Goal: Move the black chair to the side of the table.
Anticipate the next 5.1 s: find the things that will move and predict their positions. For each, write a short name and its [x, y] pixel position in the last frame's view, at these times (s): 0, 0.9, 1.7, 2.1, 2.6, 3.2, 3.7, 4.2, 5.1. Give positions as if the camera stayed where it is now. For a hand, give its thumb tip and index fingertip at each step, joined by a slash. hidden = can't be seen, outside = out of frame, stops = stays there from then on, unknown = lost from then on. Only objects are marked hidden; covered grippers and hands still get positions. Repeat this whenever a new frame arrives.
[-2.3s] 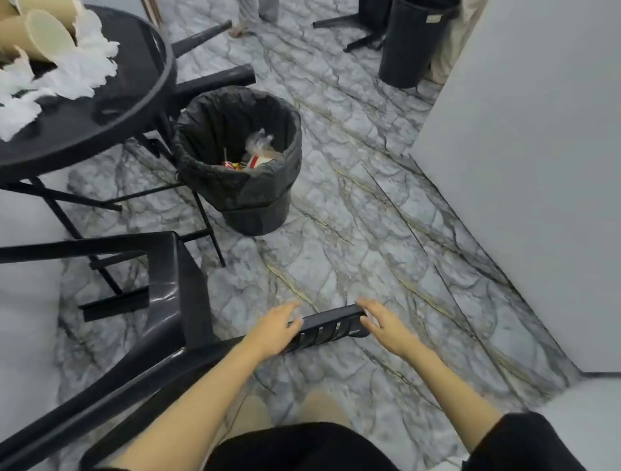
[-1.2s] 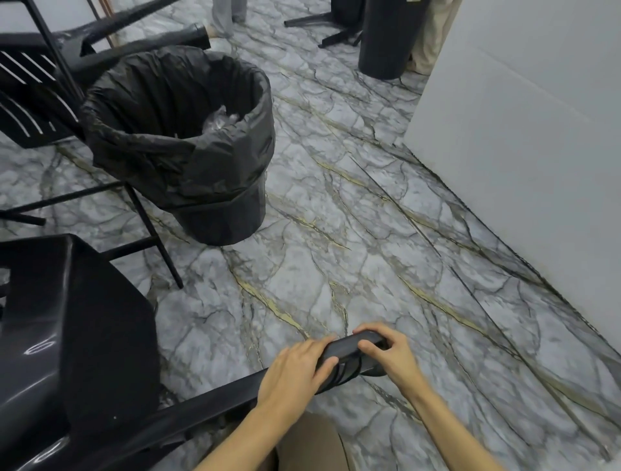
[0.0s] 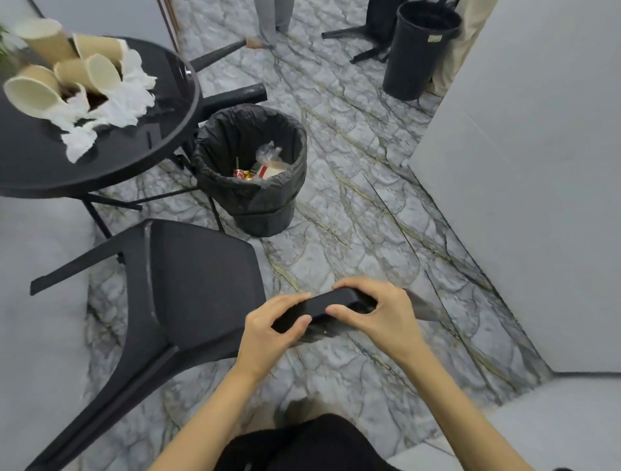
black plastic chair: [204, 316] [155, 310] [177, 313] [174, 322] [169, 317] [177, 305] [195, 288] [191, 295] [178, 285]
left hand: [312, 308]/[311, 292] outside [21, 401]/[50, 376] [62, 384]/[86, 368] [71, 381]/[88, 370] outside outside outside outside
right hand: [327, 303]/[329, 290] [124, 394]/[134, 390] [315, 335]/[299, 343] [334, 307]/[327, 300] [345, 298]/[325, 304] [289, 240]/[280, 248] [224, 240]/[203, 247] [193, 262]/[169, 270] [273, 305]/[266, 294]

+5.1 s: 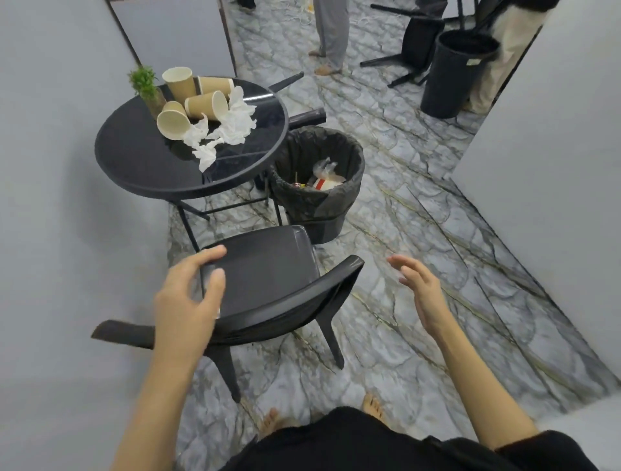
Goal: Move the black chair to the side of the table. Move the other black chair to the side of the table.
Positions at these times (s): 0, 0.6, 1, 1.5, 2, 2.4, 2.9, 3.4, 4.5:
black plastic chair: [301, 118] [301, 118] [301, 118] [301, 118] [301, 118] [301, 118] [301, 118] [301, 118] [233, 58]
left hand: [221, 267]/[227, 246] [427, 304]/[414, 284] [437, 233]/[421, 218] [446, 155]/[431, 150] [435, 92]/[420, 91] [397, 59]/[383, 60] [351, 32]/[339, 34] [301, 24]/[293, 31] [219, 50]/[218, 62]
right hand: [397, 266]/[388, 259] [456, 307]/[459, 291] [476, 245]/[481, 232] [473, 164]/[475, 158] [457, 98]/[454, 95] [419, 58]/[415, 57] [366, 27]/[361, 27] [307, 10]/[299, 11] [200, 40]/[188, 49]

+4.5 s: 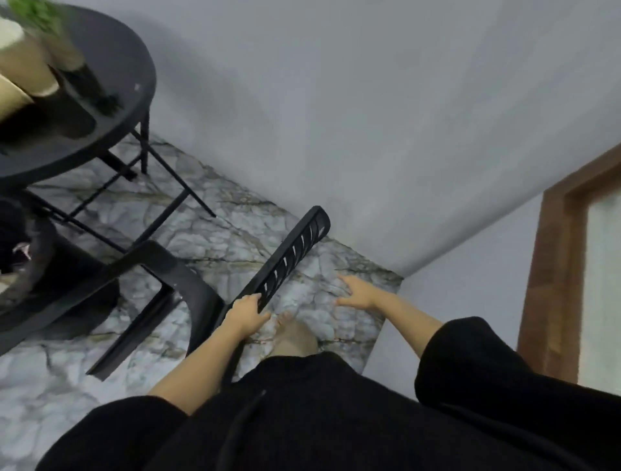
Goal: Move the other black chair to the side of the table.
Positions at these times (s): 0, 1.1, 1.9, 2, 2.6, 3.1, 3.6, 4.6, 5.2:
black plastic chair: [199, 306] [210, 303] [211, 305] [211, 305] [192, 304] [160, 357] [101, 433] outside outside
left hand: [269, 313]/[257, 296] [297, 219]/[282, 219] [309, 212]/[300, 216] [307, 212]/[300, 217] [286, 186]/[280, 190] [194, 297]/[197, 285] outside unknown
right hand: [333, 300]/[341, 273] [319, 206]/[312, 202] [310, 217]/[306, 215] [309, 217]/[306, 214] [293, 190]/[283, 177] [224, 287]/[194, 275] outside outside outside

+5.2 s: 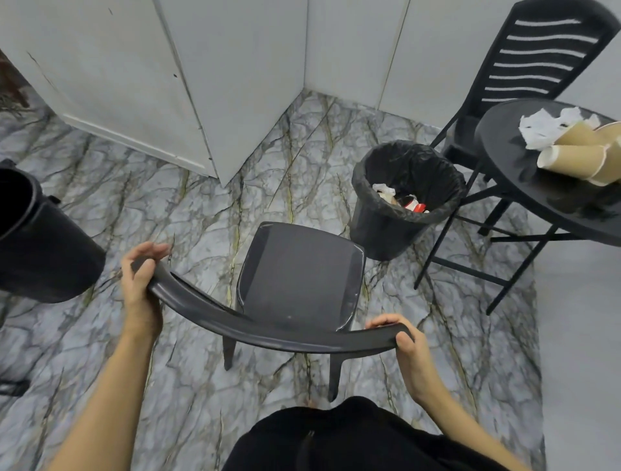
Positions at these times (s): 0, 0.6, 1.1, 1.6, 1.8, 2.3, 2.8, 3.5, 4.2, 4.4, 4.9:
black plastic chair: [291, 306] [310, 305] [412, 301] outside outside outside outside outside [471, 328] stops
left hand: [154, 262]/[156, 245] [163, 265]/[177, 254] [287, 241]/[282, 231] [554, 272]/[520, 257] [607, 268]/[583, 258] outside outside outside [596, 288]/[583, 267] [544, 269]/[532, 247] [401, 230]/[395, 214]
right hand: [390, 333]/[368, 325] [398, 322]/[382, 326] [549, 296]/[522, 304] outside outside outside outside outside outside outside/[602, 271] [431, 237]/[431, 220]

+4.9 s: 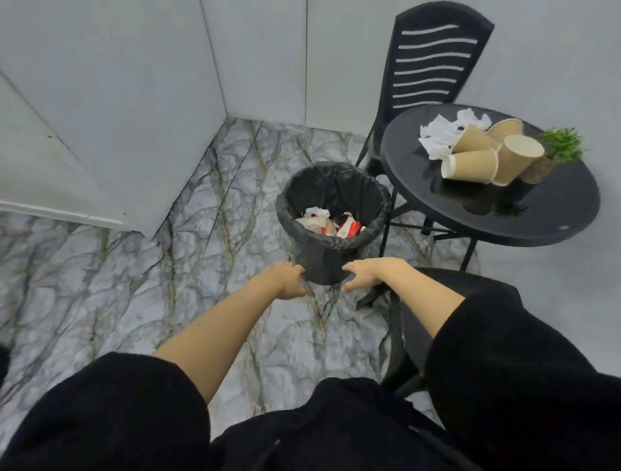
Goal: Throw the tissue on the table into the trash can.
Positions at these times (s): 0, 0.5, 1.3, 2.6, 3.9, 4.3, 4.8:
small crumpled white tissue: [472, 119] [472, 119] [472, 119] [472, 119] [475, 142] [470, 173] [462, 188]
large crumpled white tissue: [439, 136] [439, 136] [439, 136] [439, 136] [441, 147] [423, 183] [416, 197]
left hand: [306, 287]/[301, 266] [244, 187]/[240, 175] [260, 95]/[265, 93] [434, 89]/[449, 96] [475, 103]/[478, 104] [479, 124]/[485, 130] [474, 130]/[477, 135]
right hand: [339, 288]/[342, 264] [259, 190]/[269, 179] [268, 97]/[279, 97] [431, 87]/[443, 95] [450, 103]/[452, 104] [440, 134]/[444, 139] [433, 140]/[438, 145]

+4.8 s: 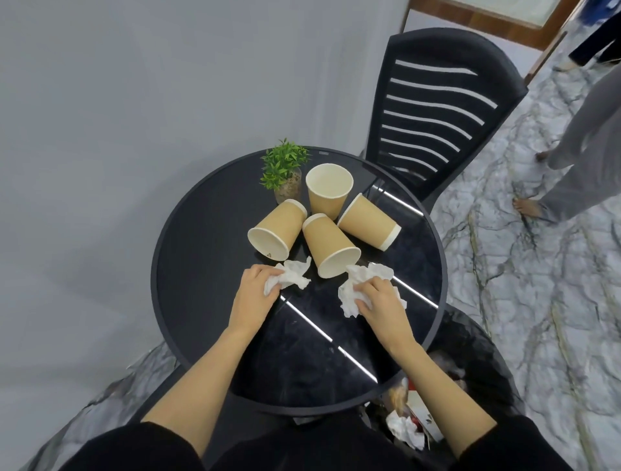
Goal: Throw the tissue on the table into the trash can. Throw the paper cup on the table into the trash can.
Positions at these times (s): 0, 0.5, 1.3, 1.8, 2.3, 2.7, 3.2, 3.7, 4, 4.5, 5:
small crumpled white tissue: [288, 276] [335, 321] [444, 375] [384, 409] stops
large crumpled white tissue: [369, 287] [399, 316] [481, 378] [400, 407] stops
brown paper cup: [330, 246] [330, 246] [330, 246] [330, 246] [330, 246] [330, 246] [328, 247] [353, 285] [423, 323] [394, 408] [394, 408]
brown paper cup: [369, 222] [369, 222] [369, 222] [369, 222] [369, 222] [369, 222] [365, 221] [408, 254] [498, 333] [452, 445] [452, 445]
left hand: [278, 280]/[284, 272] [326, 331]/[337, 322] [486, 406]/[490, 384] [466, 386]/[475, 365] [368, 307]/[373, 284] [332, 264]/[329, 239] [334, 253]/[336, 232] [356, 264]/[364, 250] [444, 309]/[455, 298] [458, 361]/[473, 345] [329, 287]/[331, 266]
right hand: [359, 297]/[354, 288] [405, 338]/[397, 327] [503, 405]/[508, 391] [481, 387]/[484, 371] [419, 304]/[420, 286] [389, 245]/[395, 223] [367, 243]/[377, 206] [407, 278]/[427, 243] [494, 362]/[524, 327] [511, 414]/[548, 385] [403, 287]/[418, 248]

